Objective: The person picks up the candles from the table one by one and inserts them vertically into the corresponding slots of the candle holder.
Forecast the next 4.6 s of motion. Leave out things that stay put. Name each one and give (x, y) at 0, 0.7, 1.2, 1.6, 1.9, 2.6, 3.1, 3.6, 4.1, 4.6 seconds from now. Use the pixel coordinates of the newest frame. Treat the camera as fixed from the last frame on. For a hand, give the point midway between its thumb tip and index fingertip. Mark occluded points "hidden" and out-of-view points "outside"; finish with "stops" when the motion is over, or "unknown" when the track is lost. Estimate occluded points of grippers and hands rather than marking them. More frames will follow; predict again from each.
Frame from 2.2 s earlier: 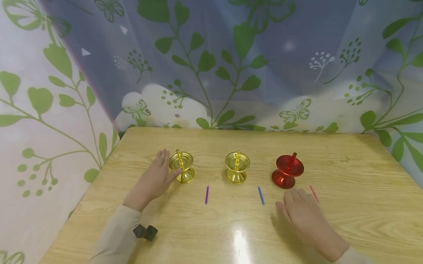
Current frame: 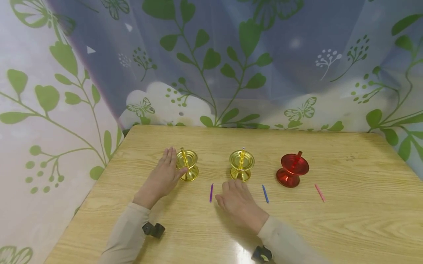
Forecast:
purple candle: (211, 193) (211, 193) (210, 190) (209, 189) (208, 187) (207, 178) (200, 160) (185, 143) (182, 140) (180, 143)
right hand: (222, 192) (212, 193) (212, 193) (211, 193) (216, 192) (213, 183) (203, 165) (188, 147) (183, 144) (183, 147)

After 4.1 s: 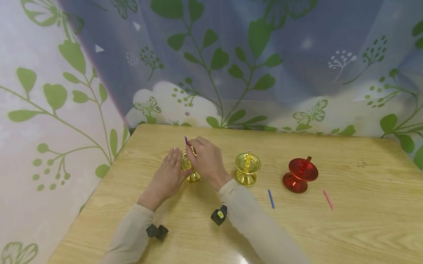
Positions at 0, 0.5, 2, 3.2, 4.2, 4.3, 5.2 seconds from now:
right hand: (189, 146) (188, 148) (190, 148) (210, 172) (254, 191) (259, 193) (273, 198)

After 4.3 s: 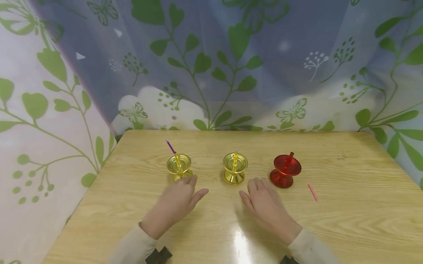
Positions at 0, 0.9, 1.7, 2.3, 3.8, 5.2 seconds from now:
blue candle: (258, 195) (258, 195) (259, 192) (259, 191) (258, 188) (256, 186)
left hand: (203, 182) (227, 161) stops
right hand: (246, 191) (260, 195) (260, 195) (260, 195) (259, 191) (258, 190)

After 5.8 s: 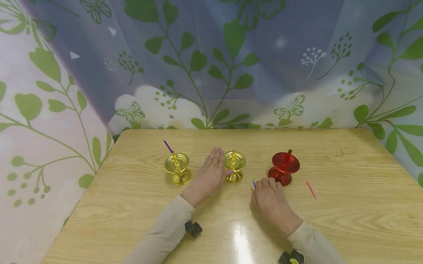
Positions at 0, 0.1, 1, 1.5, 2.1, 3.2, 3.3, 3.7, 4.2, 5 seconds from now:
blue candle: (254, 184) (255, 184) (254, 182) (255, 181) (249, 171) (237, 143) stops
right hand: (256, 189) (256, 188) (256, 186) (256, 184) (249, 175) (234, 145) (235, 146) (233, 145) (233, 145) (238, 146)

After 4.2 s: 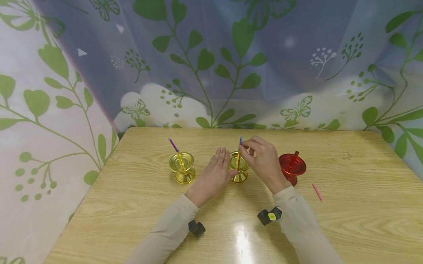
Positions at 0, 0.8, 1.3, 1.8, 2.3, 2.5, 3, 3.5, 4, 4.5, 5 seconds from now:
right hand: (239, 146) (244, 147) (273, 155) (292, 166) (308, 176) (312, 181) (315, 187) (315, 187) (315, 189) (314, 190) (311, 188)

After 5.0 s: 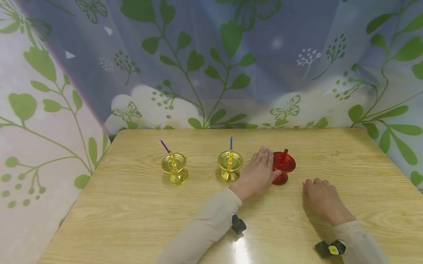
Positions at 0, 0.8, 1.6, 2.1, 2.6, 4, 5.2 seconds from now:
pink candle: (304, 183) (304, 184) (303, 183) (302, 180) (303, 179) (303, 176) (305, 155)
right hand: (301, 185) (302, 185) (301, 183) (301, 181) (301, 182) (303, 180) (302, 161)

